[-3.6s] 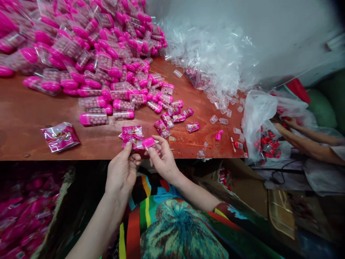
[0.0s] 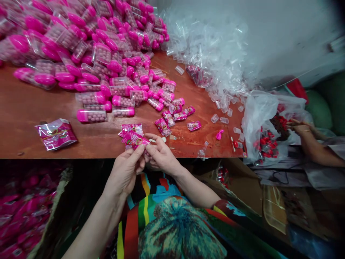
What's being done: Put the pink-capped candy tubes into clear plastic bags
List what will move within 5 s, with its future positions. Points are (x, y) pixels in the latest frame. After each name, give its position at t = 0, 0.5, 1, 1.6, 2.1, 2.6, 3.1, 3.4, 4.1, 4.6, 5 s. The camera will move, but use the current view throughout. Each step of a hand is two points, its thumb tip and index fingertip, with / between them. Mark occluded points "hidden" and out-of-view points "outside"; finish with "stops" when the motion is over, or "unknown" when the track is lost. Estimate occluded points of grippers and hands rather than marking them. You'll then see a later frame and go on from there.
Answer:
pink-capped candy tube: (147, 148) (141, 148) (140, 146) (176, 115) (176, 115) (176, 115) (176, 115) (176, 115) hidden hidden hidden
pink-capped candy tube: (123, 101) (123, 101) (123, 101) (123, 101) (123, 101) (123, 101) (123, 101) (123, 101) (120, 102) (144, 137) (143, 140)
pink printed plastic sleeve: (135, 142) (134, 144) (140, 146) (176, 115) (176, 115) (176, 115) (176, 115) (176, 115) hidden hidden hidden
pink printed plastic sleeve: hidden (131, 131) (131, 131) (130, 134) (130, 137) (128, 125) (128, 127) (123, 127) (112, 128) (115, 130) (125, 130)
left hand: (146, 144)/(145, 155) (143, 144)/(142, 153) (152, 147)/(141, 136) (133, 152)/(132, 146) (133, 153)/(132, 148) (132, 139)/(129, 137) (138, 134)/(133, 145) (132, 133)/(129, 144) (118, 129)/(112, 139) (119, 132)/(117, 140) (129, 133)/(130, 144)
right hand: (146, 146)/(144, 137) (146, 152)/(143, 142) (149, 155)/(148, 148) (136, 146)/(135, 139) (138, 134)/(137, 128) (138, 125)/(140, 128) (135, 126)/(132, 121) (130, 130)/(123, 128) (116, 106)/(118, 102) (138, 138)/(142, 130) (144, 137)/(144, 133)

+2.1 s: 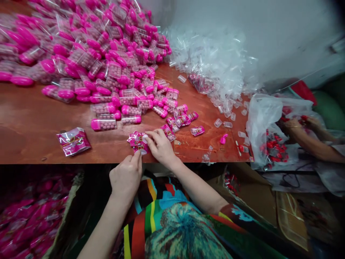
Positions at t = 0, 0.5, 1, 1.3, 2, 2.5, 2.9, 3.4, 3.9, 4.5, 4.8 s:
pink-capped candy tube: (131, 110) (131, 110) (131, 110) (131, 110) (129, 110) (151, 141) (150, 145) (153, 147) (154, 148) (153, 150) (150, 150)
pink printed plastic sleeve: (138, 142) (137, 131) (137, 132) (132, 133) (123, 134) (125, 136) (134, 136) (139, 139) (141, 140) (139, 141) (137, 138)
left hand: (141, 157)/(139, 153) (140, 144)/(138, 142) (146, 139)/(141, 149) (141, 138)/(138, 149) (128, 135)/(122, 144) (128, 137)/(127, 145) (138, 138)/(138, 148) (152, 143)/(150, 152) (153, 143)/(151, 151) (150, 143)/(150, 152) (148, 138)/(144, 147)
right hand: (145, 139)/(144, 134) (145, 130)/(147, 133) (142, 132)/(140, 127) (138, 136)/(131, 134) (125, 114)/(126, 110) (145, 143)/(149, 136) (151, 142)/(151, 139) (148, 152)/(148, 137) (148, 152)/(148, 138) (147, 156)/(148, 143) (145, 159)/(144, 140)

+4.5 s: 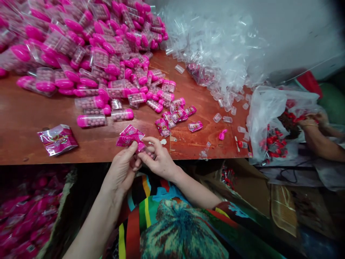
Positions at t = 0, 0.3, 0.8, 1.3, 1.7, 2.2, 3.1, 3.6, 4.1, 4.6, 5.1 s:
pink-capped candy tube: (144, 149) (141, 149) (144, 147) (144, 147) (146, 147) (144, 152) (144, 150) (146, 149) (178, 126) (187, 128) (187, 128)
pink printed plastic sleeve: (128, 140) (126, 137) (131, 137) (131, 138) (132, 138) (128, 140) (131, 138) (136, 143) (178, 126) (187, 128) (187, 128)
pink printed plastic sleeve: hidden hidden hidden hidden hidden hidden hidden hidden (130, 142) (133, 151) (132, 147)
left hand: (140, 142)/(141, 152) (139, 137)/(135, 146) (140, 143)/(140, 154) (141, 143)/(142, 151) (143, 144)/(145, 151) (136, 143)/(133, 156) (143, 145)/(143, 158) (146, 145)/(145, 159) (140, 148)/(143, 151) (128, 151)/(128, 148) (133, 152)/(130, 148)
right hand: (138, 156)/(140, 142) (136, 159)/(136, 139) (138, 152)/(140, 139) (137, 155)/(142, 142) (141, 151)/(146, 144) (143, 155)/(142, 145) (146, 156)/(145, 143) (149, 153)/(148, 142) (175, 138)/(179, 125) (137, 154)/(137, 149) (138, 136)/(142, 135)

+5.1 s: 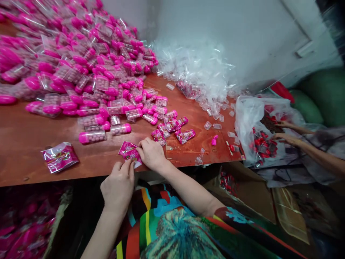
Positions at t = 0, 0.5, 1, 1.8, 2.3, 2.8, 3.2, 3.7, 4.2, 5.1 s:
pink-capped candy tube: (150, 119) (150, 119) (150, 119) (150, 119) (150, 119) (143, 127) (145, 147) (145, 154) (141, 161) (140, 159)
pink printed plastic sleeve: (133, 158) (131, 153) (135, 141) (133, 147) (124, 151) (121, 152) (119, 151) (125, 152) (123, 151) (134, 155)
left hand: (134, 162)/(131, 159) (131, 162)/(134, 157) (137, 151)/(135, 152) (139, 150)/(135, 161) (128, 152)/(120, 160) (123, 153)/(117, 159) (119, 152)/(119, 157) (126, 152)/(126, 157) (133, 154)/(134, 161) (143, 156)/(143, 165)
right hand: (137, 146)/(141, 146) (137, 154)/(135, 146) (142, 147)/(141, 138) (137, 151)/(130, 149) (154, 119)/(146, 116) (143, 128)/(140, 127) (144, 147)/(139, 149) (135, 161)/(143, 152) (136, 167)/(137, 154) (143, 163)/(144, 152)

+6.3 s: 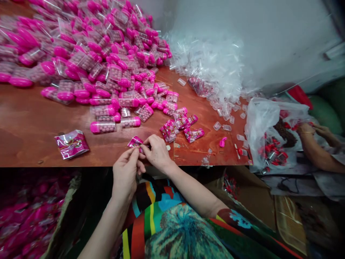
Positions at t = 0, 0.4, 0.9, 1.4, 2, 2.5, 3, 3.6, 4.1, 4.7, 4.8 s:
pink-capped candy tube: (181, 112) (181, 112) (181, 112) (181, 112) (181, 112) (182, 110) (199, 118) (176, 145) (174, 149) (161, 157) (160, 157)
pink printed plastic sleeve: (136, 144) (137, 144) (134, 146) (136, 146) (144, 138) (142, 141) (140, 144) (141, 150) (146, 150) stops
left hand: (141, 149)/(142, 150) (144, 149)/(140, 151) (141, 150)/(136, 161) (144, 150)/(140, 159) (151, 142)/(145, 149) unknown
right hand: (141, 144)/(144, 147) (142, 147)/(146, 147) (147, 143)/(144, 138) (142, 148)/(141, 142) (156, 137)/(150, 133) (184, 111)/(180, 106) (198, 118)/(194, 114) (176, 146)/(173, 140) (167, 154)/(173, 147) (156, 163)/(159, 152) (157, 164)/(159, 151)

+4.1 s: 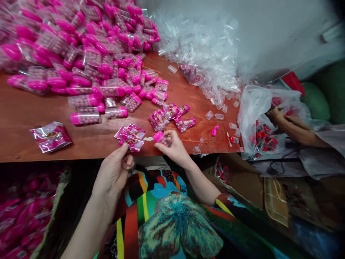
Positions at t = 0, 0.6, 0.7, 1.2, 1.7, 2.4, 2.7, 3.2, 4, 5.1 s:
pink-capped candy tube: (162, 139) (148, 147) (148, 147) (143, 151) (142, 150) (141, 151) (141, 149) (177, 126) stops
pink printed plastic sleeve: (130, 141) (131, 140) (132, 139) (128, 141) (129, 139) (137, 148) (140, 148) (177, 126) stops
left hand: (133, 145)/(127, 151) (133, 142)/(132, 149) (136, 143)/(135, 149) (142, 144)/(142, 154) (141, 144)/(140, 154) (142, 145)/(142, 155) (144, 146)/(145, 151) (133, 142)/(130, 139) (134, 140)/(133, 140) (129, 136)/(124, 145)
right hand: (155, 144)/(161, 137) (143, 154)/(146, 142) (143, 154)/(146, 141) (147, 152)/(144, 141) (144, 156)/(143, 143) (147, 154)/(144, 144) (144, 155)/(142, 144) (140, 134)/(141, 126) (137, 136)/(139, 138) (148, 112)/(144, 109)

